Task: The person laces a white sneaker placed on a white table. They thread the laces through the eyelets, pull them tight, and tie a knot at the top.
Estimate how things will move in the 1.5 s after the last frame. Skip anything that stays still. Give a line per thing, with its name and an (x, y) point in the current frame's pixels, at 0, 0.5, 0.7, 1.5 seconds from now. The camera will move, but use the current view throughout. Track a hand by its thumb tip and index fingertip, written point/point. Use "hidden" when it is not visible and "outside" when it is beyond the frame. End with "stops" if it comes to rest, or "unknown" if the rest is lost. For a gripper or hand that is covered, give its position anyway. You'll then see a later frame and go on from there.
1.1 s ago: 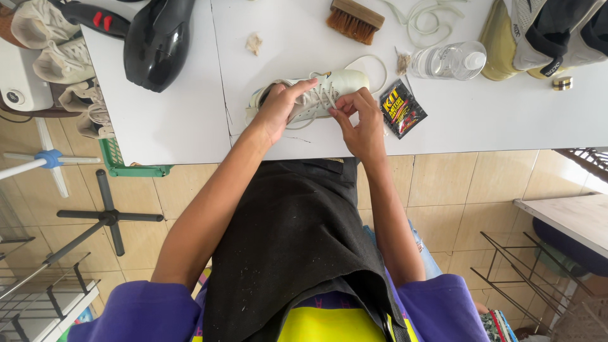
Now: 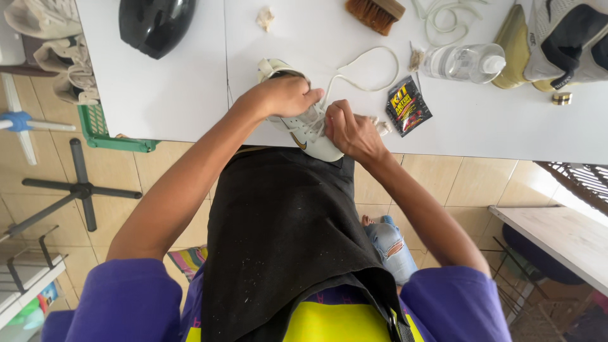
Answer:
white shoelace of the sneaker: (328, 98) (324, 101) (330, 99) (339, 87)
left hand: (326, 97)/(300, 111) (321, 111)/(296, 118) (316, 117)/(294, 120) (325, 96)/(302, 111)
right hand: (328, 117)/(330, 113) (330, 120)/(331, 121) (390, 94)/(389, 93) (341, 93)/(334, 93)

